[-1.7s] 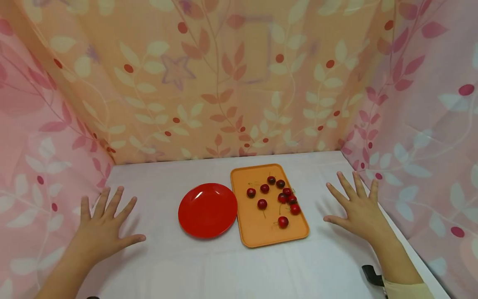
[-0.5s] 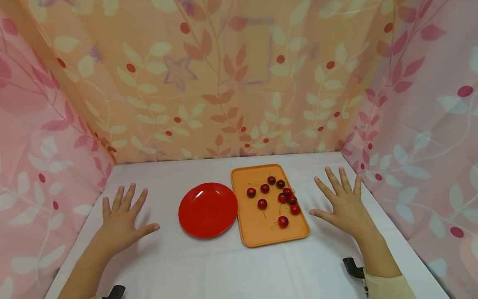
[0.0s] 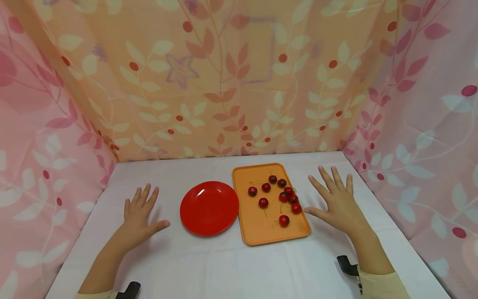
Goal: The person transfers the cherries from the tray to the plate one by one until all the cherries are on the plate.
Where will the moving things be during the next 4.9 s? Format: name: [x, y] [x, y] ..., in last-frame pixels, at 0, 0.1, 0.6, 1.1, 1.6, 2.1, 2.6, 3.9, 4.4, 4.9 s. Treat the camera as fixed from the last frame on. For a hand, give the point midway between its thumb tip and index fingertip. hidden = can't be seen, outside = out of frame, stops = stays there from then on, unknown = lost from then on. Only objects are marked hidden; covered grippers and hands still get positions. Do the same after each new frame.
red cherry with stem: [284, 220] [284, 220] [284, 220] [284, 220] [284, 220] [284, 220] [284, 220] hidden [282, 224] [274, 226]
left hand: [161, 206] [163, 207] [172, 205] [174, 205] [177, 210] [181, 212] [184, 215] [185, 215] unknown
right hand: [308, 195] [307, 195] [298, 193] [284, 193] [274, 192] [273, 193] [273, 206] [273, 225] [272, 221] [272, 216]

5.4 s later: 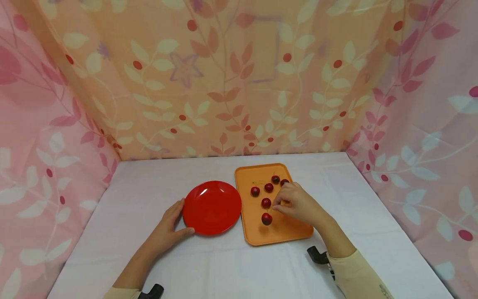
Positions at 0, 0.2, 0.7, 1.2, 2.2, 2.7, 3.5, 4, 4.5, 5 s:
red cherry with stem: [267, 218] [265, 216] [257, 209] [243, 207] [219, 208] [217, 212] [216, 220] stops
right hand: [273, 211] [273, 209] [266, 202] [252, 198] [228, 200] [225, 205] [223, 211] [223, 213] stops

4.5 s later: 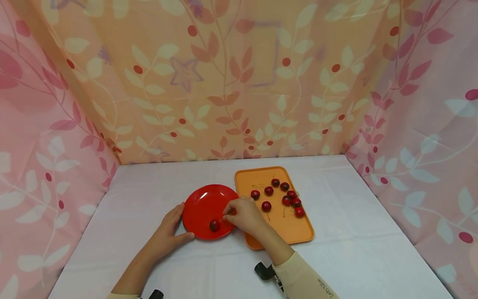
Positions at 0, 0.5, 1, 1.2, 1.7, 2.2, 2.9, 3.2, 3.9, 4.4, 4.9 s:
right hand: [222, 218] [222, 219] [222, 219] [221, 218] [220, 216] [230, 213] [259, 207] [267, 204] [283, 205] [289, 210] [289, 213]

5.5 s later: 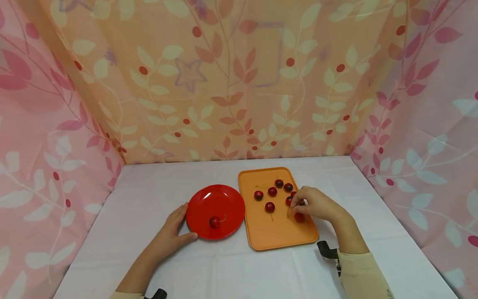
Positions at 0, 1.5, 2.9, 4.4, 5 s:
red cherry with stem: [300, 217] [257, 198] [214, 204] [199, 218] [198, 217]
right hand: [293, 211] [269, 195] [222, 199] [204, 216] [203, 220]

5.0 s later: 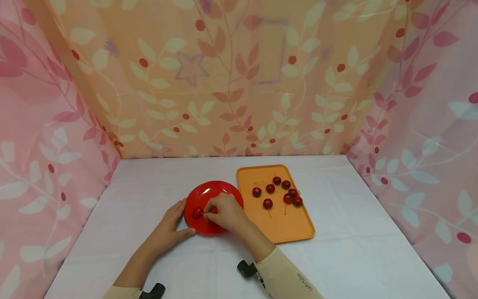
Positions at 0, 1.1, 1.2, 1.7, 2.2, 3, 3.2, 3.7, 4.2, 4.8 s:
right hand: [202, 216] [207, 213] [209, 211] [219, 208] [238, 204] [263, 209] [266, 209] [270, 211] [271, 216] [269, 218]

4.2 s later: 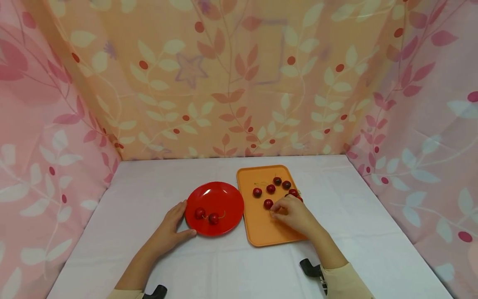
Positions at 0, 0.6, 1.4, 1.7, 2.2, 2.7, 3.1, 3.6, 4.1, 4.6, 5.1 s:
red cherry with stem: [268, 204] [268, 204] [268, 203] [265, 203] [260, 207] [259, 211] [257, 208] [255, 207] [250, 206] [242, 205] [235, 209]
right hand: [271, 216] [270, 219] [270, 218] [272, 216] [273, 212] [272, 210] [270, 207] [268, 206] [263, 202] [253, 200] [245, 201]

